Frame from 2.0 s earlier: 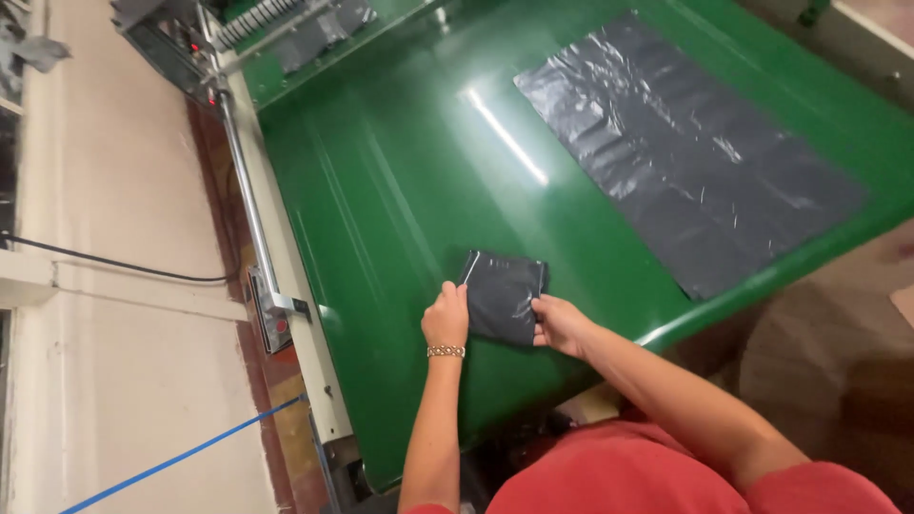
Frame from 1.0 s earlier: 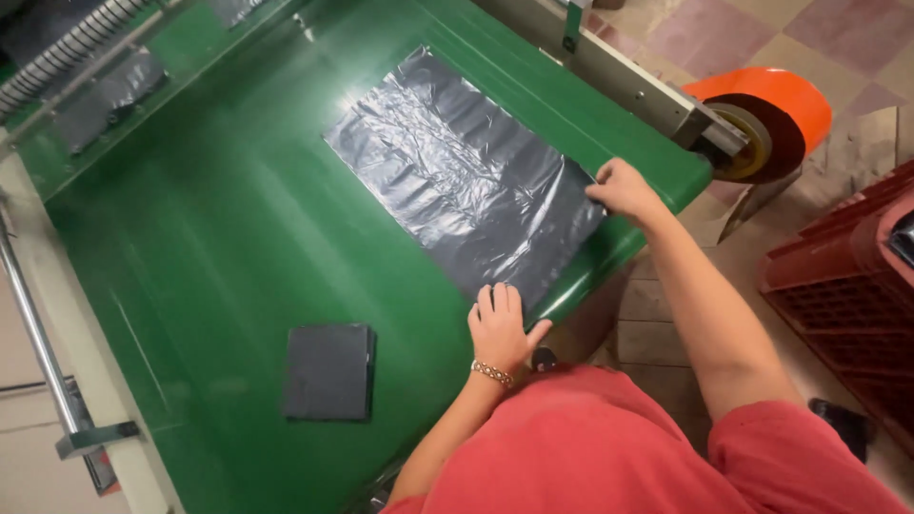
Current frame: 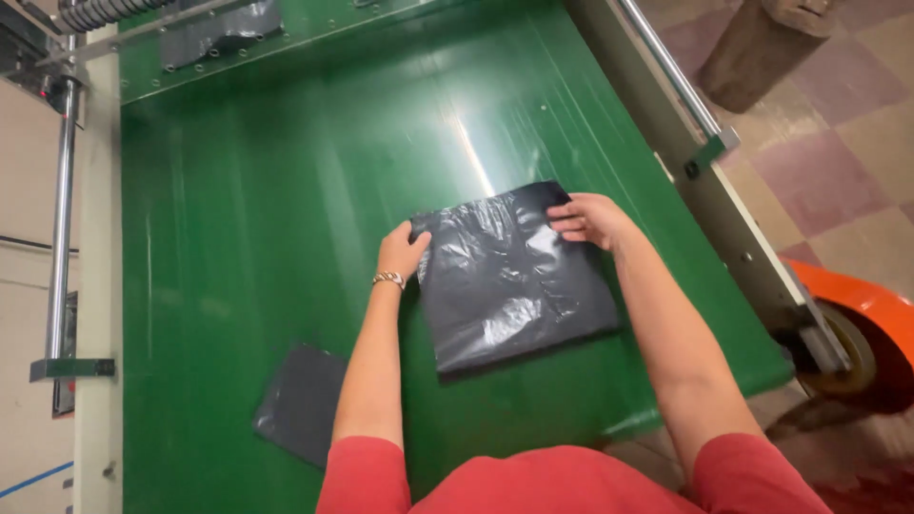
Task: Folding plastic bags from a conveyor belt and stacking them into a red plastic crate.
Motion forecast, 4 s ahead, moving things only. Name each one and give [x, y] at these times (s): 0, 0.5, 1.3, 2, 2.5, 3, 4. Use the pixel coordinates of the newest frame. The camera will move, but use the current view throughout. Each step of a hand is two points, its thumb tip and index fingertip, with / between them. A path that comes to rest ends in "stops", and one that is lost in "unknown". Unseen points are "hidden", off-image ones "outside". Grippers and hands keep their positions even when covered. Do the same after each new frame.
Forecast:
black plastic bag: [304, 404] [304, 404] [304, 404] [304, 404] [304, 404] [304, 404] [316, 424]
black plastic bag: [514, 278] [512, 287] [513, 320] [539, 341] [566, 317] [393, 378] [326, 408]
left hand: [427, 233]/[419, 235] [423, 244]/[408, 232] [446, 334]/[417, 311] [532, 317]/[536, 346] [533, 303]/[513, 289] [347, 373]/[335, 355] [319, 382]/[302, 374]
right hand: [565, 209]/[564, 197] [531, 211]/[540, 193] [589, 328]/[584, 330] [545, 393]/[540, 396] [586, 342]/[586, 336] [411, 377]/[425, 351] [333, 410]/[345, 348]

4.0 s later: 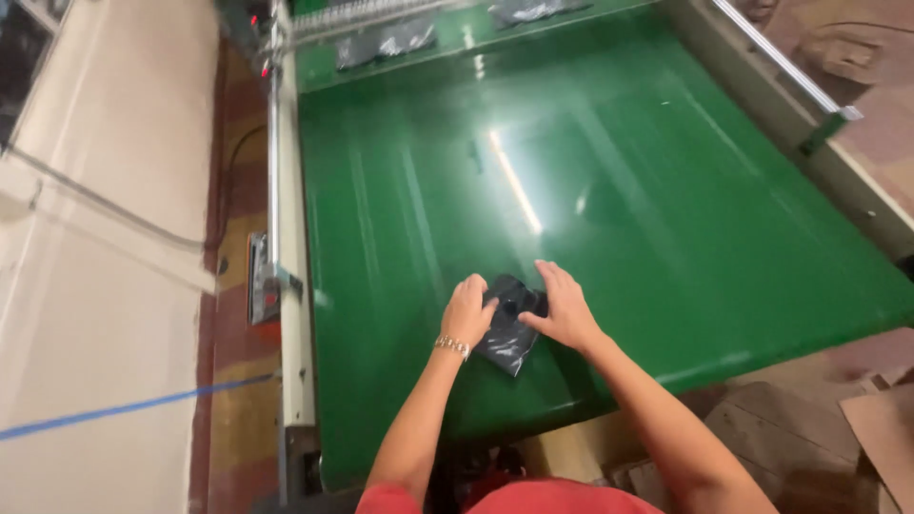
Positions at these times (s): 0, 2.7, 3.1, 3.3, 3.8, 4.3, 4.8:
black plastic bag: [510, 323] outside hidden hidden hidden hidden hidden
black plastic bag: hidden [431, 276] [431, 276] [431, 276] [446, 284] stops
left hand: [500, 303]/[486, 293] outside outside [671, 464]/[661, 464] [517, 424]/[491, 374] [511, 420]/[484, 373] [449, 409]/[444, 381]
right hand: [524, 319]/[538, 265] outside outside [827, 490]/[794, 458] [528, 335]/[548, 333] [514, 337]/[545, 335] [531, 361]/[541, 341]

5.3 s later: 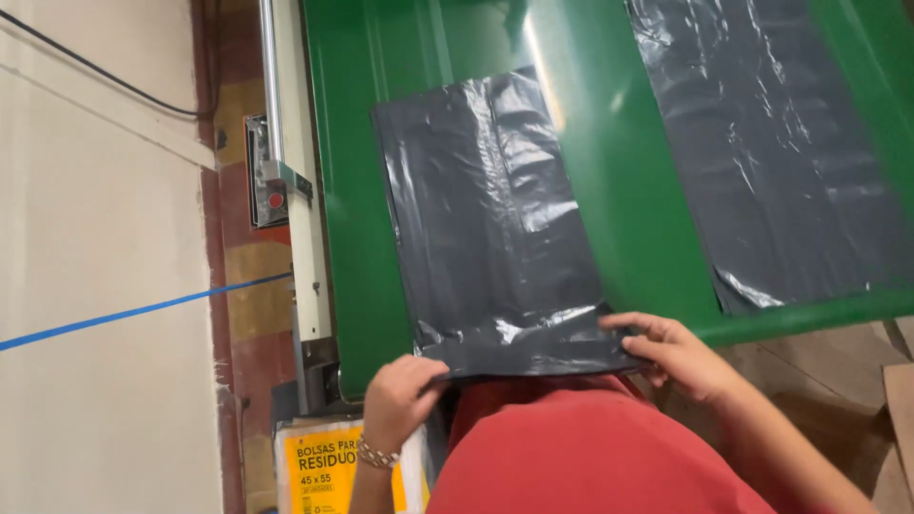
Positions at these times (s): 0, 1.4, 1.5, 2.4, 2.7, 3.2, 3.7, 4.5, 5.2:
black plastic bag: [493, 236] [469, 190] [468, 197] [476, 207] [465, 202] [493, 250] [500, 229] [510, 238] [510, 238]
black plastic bag: [771, 143] [771, 143] [771, 143] [771, 143] [771, 143] [771, 143] [771, 143] [739, 152] [763, 185]
left hand: [447, 378]/[448, 371] [368, 160]/[424, 146] [358, 169]/[399, 153] [471, 217]/[434, 178] [437, 259]/[424, 236] [455, 223]/[479, 266] [481, 223]/[460, 230] [789, 353]/[778, 291] [738, 290]/[732, 284]
right hand: [623, 341]/[601, 325] [532, 169]/[526, 159] [539, 191]/[531, 187] [491, 208]/[503, 156] [514, 204]/[520, 156] [508, 298]/[500, 290] [524, 245]/[525, 242] [849, 254]/[879, 261] outside

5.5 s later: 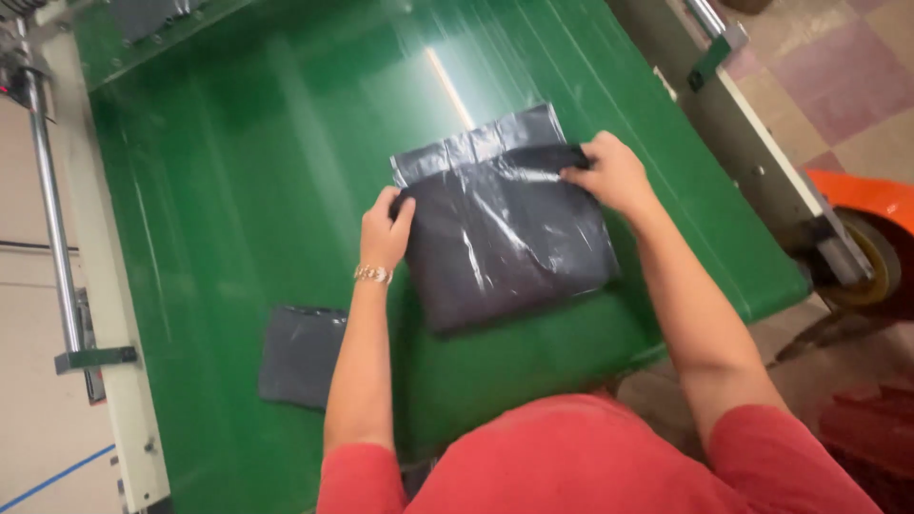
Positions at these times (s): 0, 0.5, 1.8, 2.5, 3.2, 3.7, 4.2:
black plastic bag: [503, 228] [511, 232] [501, 240] [533, 262] [502, 265] [333, 316] [337, 331]
left hand: [408, 200]/[406, 197] [410, 169]/[401, 167] [456, 298]/[457, 294] [478, 230]/[483, 250] [453, 300]/[435, 291] [265, 327]/[250, 331] [299, 337]/[274, 338]
right hand: [561, 174]/[584, 166] [528, 138]/[539, 104] [566, 250]/[562, 244] [561, 292]/[554, 285] [488, 290]/[502, 253] [328, 340]/[338, 309] [328, 355]/[340, 312]

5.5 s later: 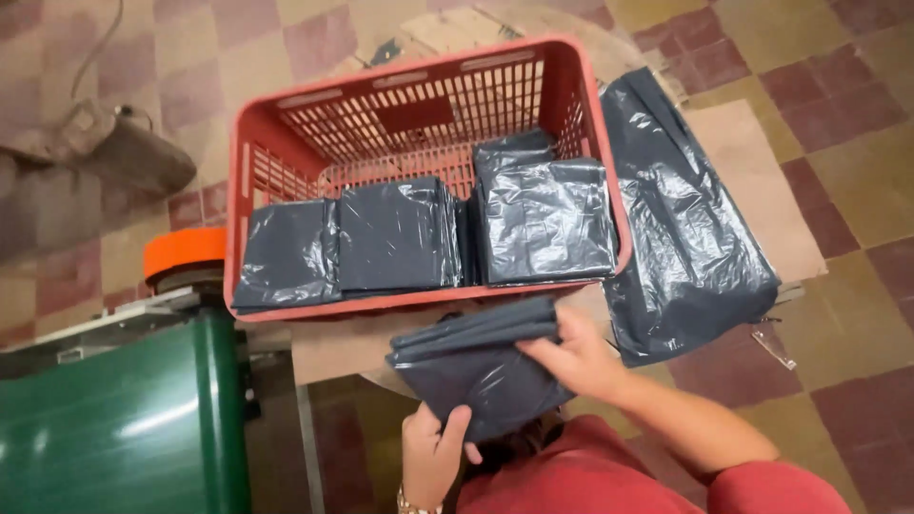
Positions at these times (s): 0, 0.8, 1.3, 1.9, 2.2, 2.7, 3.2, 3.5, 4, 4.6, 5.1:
black plastic bag: [478, 374] [518, 156] [517, 164] hidden hidden hidden hidden hidden hidden hidden hidden
black plastic bag: [481, 368] [512, 147] [511, 157] [517, 160] hidden hidden hidden hidden hidden hidden hidden
left hand: [465, 407]/[464, 417] [396, 381]/[409, 380] [387, 377]/[398, 373] [396, 404]/[404, 404] [396, 446]/[401, 445] outside outside outside outside outside outside
right hand: [522, 338]/[514, 323] [524, 125]/[519, 118] [524, 136]/[507, 137] [506, 163]/[491, 163] unknown

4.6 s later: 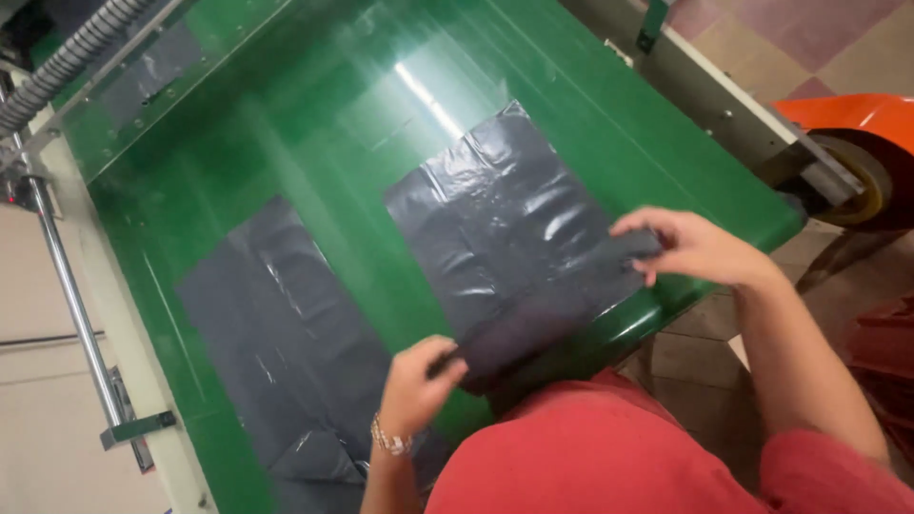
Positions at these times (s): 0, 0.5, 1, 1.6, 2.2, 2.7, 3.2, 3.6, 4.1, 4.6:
black plastic bag: [511, 250] [499, 233] [487, 234] [499, 247] [502, 251] [528, 270] [540, 259] [532, 260] stops
black plastic bag: [293, 364] [293, 364] [293, 364] [293, 364] [293, 364] [293, 364] [293, 364] [311, 359] [295, 381] [300, 386]
left hand: [464, 361]/[457, 351] [400, 210]/[391, 214] [438, 223]/[462, 217] [411, 285]/[412, 275] [487, 299]/[443, 264] [520, 315]/[509, 317] [502, 269]/[488, 263] [362, 405]/[339, 389] [197, 472]/[166, 493] [173, 428]/[148, 437]
right hand: [634, 263]/[612, 235] [515, 151]/[522, 121] [496, 152]/[491, 132] [581, 246]/[573, 232] [522, 236]/[525, 183] [520, 342]/[501, 321] [580, 275]/[578, 276] [439, 440]/[411, 423] [435, 491]/[379, 453] [437, 482]/[388, 450]

